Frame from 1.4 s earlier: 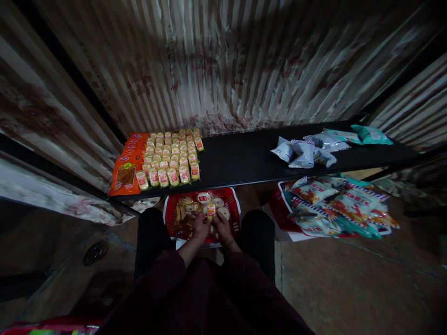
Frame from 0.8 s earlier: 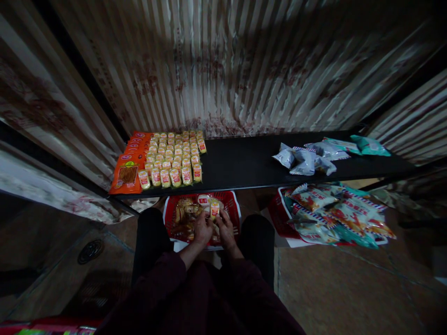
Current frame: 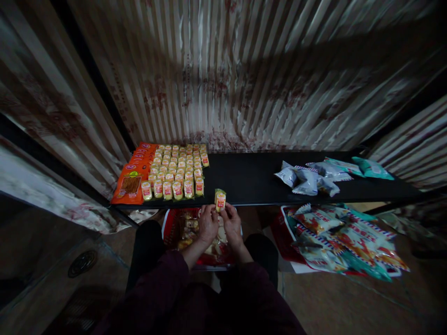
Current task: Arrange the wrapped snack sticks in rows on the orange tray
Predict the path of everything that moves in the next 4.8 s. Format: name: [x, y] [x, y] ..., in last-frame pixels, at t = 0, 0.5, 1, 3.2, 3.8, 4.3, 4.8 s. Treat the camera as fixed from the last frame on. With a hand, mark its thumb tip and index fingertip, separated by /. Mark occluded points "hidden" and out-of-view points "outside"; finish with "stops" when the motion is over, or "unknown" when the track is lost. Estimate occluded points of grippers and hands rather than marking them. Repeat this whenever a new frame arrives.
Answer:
small yellow wrapped snack with red label: [220, 200] [218, 188] [216, 178] [207, 164] stops
left hand: [213, 212]/[218, 209] [213, 206]/[217, 195] [214, 192]/[217, 184] [219, 170]/[221, 166] [217, 172]/[217, 167] [228, 174]/[227, 167] unknown
right hand: [221, 208]/[222, 204] [220, 196]/[220, 194] [218, 184]/[219, 183] [211, 171]/[207, 167] [212, 172]/[209, 167] [215, 178]/[213, 171] [218, 192]/[214, 186]

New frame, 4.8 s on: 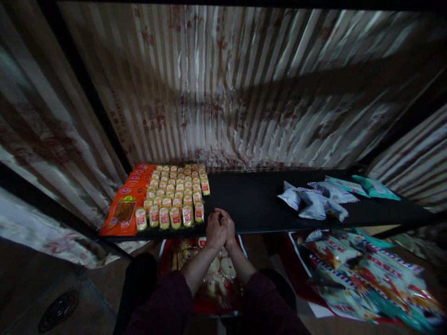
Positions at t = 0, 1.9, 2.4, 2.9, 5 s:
right hand: [219, 219]/[214, 211] [201, 276]/[196, 266] [191, 295]/[192, 294] [196, 285]/[196, 283] [208, 276]/[208, 267]

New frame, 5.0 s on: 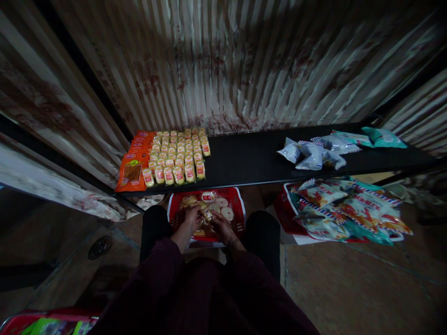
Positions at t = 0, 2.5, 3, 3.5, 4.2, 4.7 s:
small yellow wrapped snack with red label: [207, 215] [210, 214] [209, 212] [211, 213] [216, 209] [219, 202]
left hand: [203, 206]/[201, 206] [207, 208]/[205, 206] [208, 215]/[206, 206] [209, 214]/[207, 210] [210, 212]/[212, 207] [212, 208]/[215, 202]
right hand: [211, 217]/[211, 212] [214, 212]/[211, 215] [213, 214]/[211, 212] [215, 212]/[211, 210] [217, 210]/[214, 210] unknown

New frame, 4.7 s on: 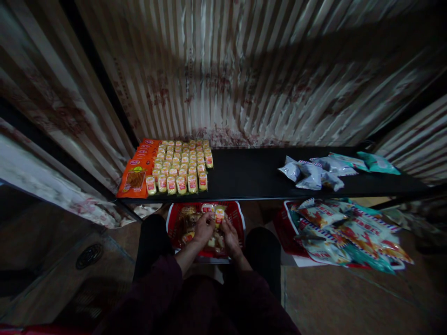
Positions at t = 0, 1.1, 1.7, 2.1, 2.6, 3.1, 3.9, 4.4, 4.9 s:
small yellow wrapped snack with red label: [219, 216] [220, 186] [219, 173] [217, 169] [214, 167] stops
left hand: [212, 221]/[215, 216] [216, 199]/[218, 190] [218, 190]/[220, 180] [219, 184]/[220, 177] [218, 177]/[217, 173] stops

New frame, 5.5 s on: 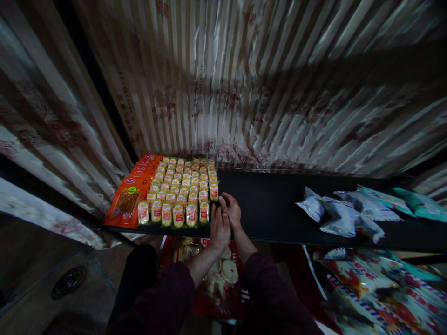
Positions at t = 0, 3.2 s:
left hand: [223, 214]/[221, 207] [192, 268]/[190, 258]
right hand: [221, 198]/[221, 195] [208, 278]/[206, 270]

